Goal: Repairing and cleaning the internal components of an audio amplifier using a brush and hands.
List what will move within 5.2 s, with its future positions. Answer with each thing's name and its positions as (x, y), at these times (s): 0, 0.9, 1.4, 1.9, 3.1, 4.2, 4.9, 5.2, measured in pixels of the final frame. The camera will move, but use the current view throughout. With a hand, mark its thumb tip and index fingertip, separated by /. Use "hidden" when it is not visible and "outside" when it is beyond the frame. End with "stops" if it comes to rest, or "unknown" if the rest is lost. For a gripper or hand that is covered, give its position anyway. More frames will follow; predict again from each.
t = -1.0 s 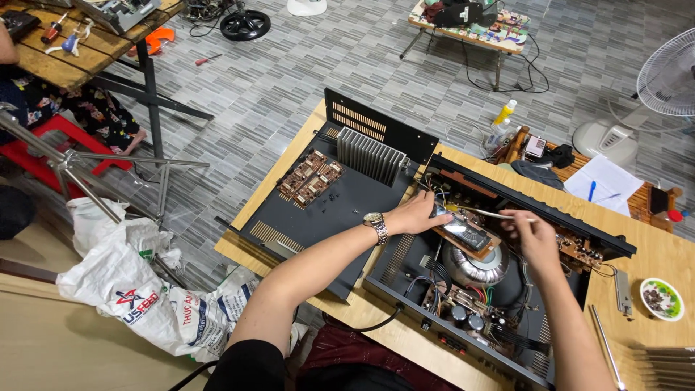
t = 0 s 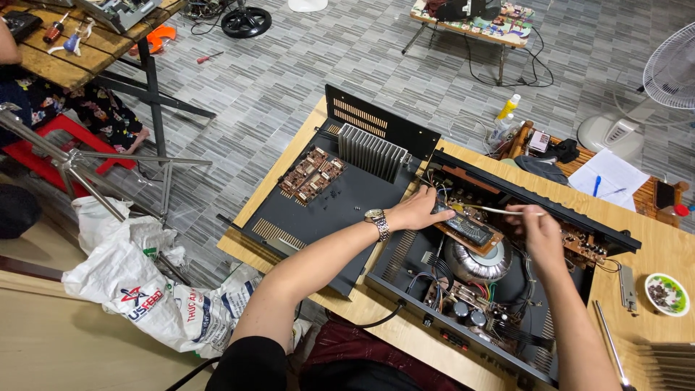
brown circuit board with glass display: (470, 230) (468, 230) (434, 234) (434, 234) (418, 229) stops
left hand: (454, 213)/(431, 202) (453, 215)/(431, 203) (374, 77)/(376, 75) (381, 93)/(383, 97) (427, 233)/(423, 201) (421, 227)/(424, 196) (419, 205)/(416, 198) (421, 201)/(419, 197)
right hand: (527, 209)/(508, 212) (517, 209)/(498, 209) (511, 215)/(496, 219) (514, 212)/(498, 218) (522, 206)/(501, 209) (518, 204)/(500, 208) stops

